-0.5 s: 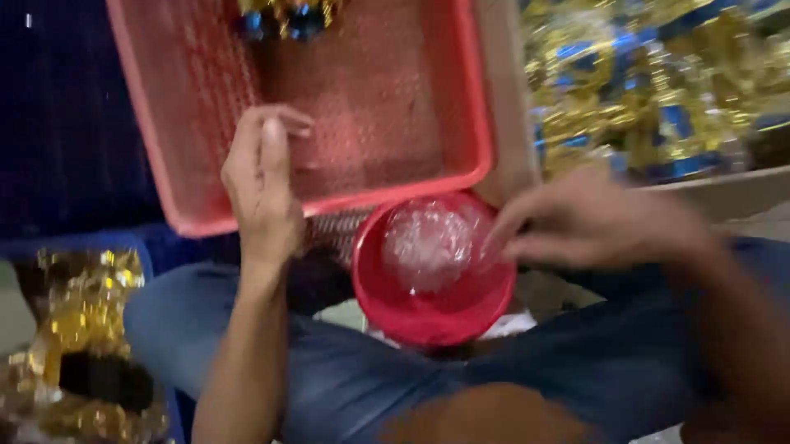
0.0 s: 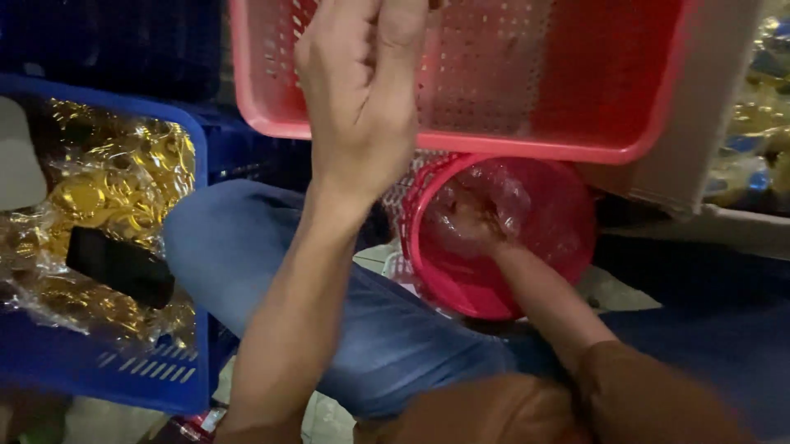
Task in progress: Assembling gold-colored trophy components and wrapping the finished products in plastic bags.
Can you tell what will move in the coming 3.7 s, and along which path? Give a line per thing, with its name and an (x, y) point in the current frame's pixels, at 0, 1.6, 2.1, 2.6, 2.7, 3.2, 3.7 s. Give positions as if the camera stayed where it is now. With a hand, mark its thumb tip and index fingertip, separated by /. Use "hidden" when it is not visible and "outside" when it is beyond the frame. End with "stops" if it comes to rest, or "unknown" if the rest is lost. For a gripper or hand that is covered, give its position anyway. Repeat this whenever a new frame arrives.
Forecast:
clear plastic bag: (475, 207) (685, 64) (678, 103) outside outside (652, 74) (596, 0)
left hand: outside/(396, 49) (574, 64)/(537, 75) (539, 51)/(528, 96) (515, 44)/(502, 64) (549, 77)/(543, 105) (600, 131)/(597, 78) (458, 37)/outside
right hand: (440, 203)/(440, 209) outside/(786, 112) outside (635, 205)/(729, 211) (573, 184)/(681, 91) (645, 119)/(670, 82) (755, 19)/outside

